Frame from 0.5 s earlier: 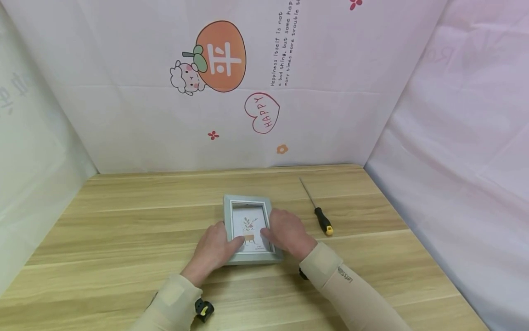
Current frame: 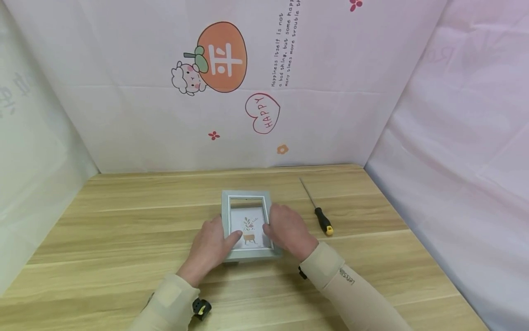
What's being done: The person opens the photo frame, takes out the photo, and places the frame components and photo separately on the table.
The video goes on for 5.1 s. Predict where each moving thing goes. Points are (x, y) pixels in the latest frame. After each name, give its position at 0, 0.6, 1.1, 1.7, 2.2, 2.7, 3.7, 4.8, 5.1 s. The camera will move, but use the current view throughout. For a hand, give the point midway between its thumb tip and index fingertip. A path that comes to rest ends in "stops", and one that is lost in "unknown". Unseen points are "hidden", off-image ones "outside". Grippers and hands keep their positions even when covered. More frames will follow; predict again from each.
pale gray-green picture frame: (250, 225) (239, 222) (207, 218) (168, 224) (149, 230) (143, 233) (142, 236) stops
left hand: (241, 227) (224, 231) (191, 228) (152, 235) (129, 241) (123, 245) (123, 247) (222, 232) (234, 236)
right hand: (275, 225) (266, 221) (258, 213) (262, 218) (263, 221) (265, 222) (269, 222) (269, 230) (268, 230)

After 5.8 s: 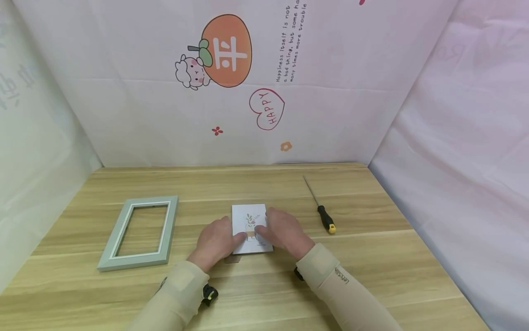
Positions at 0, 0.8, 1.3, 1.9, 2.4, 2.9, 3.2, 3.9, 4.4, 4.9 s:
clear plastic pane: hidden hidden hidden hidden (251, 225) (250, 225) (250, 225) (242, 222) (212, 214) (202, 219)
left hand: (243, 234) (246, 233) (245, 233) (248, 225) (244, 217) (240, 217) (242, 217) (231, 210) (204, 203) (189, 208)

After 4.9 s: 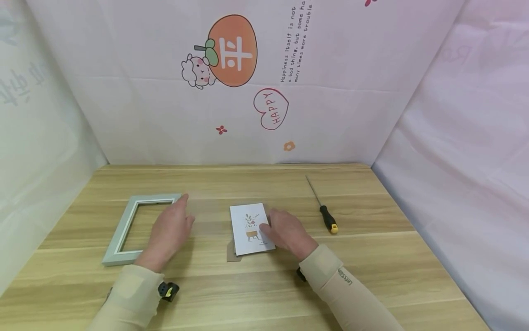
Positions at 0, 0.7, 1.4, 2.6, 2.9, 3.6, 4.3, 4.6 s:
left hand: (193, 205) (189, 213) (218, 230) (217, 243) (216, 243) (230, 243) (246, 251) (246, 253)

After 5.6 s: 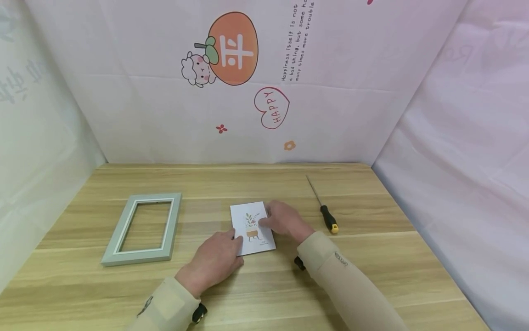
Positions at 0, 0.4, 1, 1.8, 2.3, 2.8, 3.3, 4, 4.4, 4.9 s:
white photo with plant illustration: (252, 227) (252, 227) (251, 227) (252, 225) (265, 213) (288, 196) (296, 202) (295, 208) (294, 213) (295, 222)
right hand: (269, 221) (264, 217) (266, 219) (268, 220) (281, 209) (306, 193) (313, 198) (315, 200) (315, 205) (316, 216)

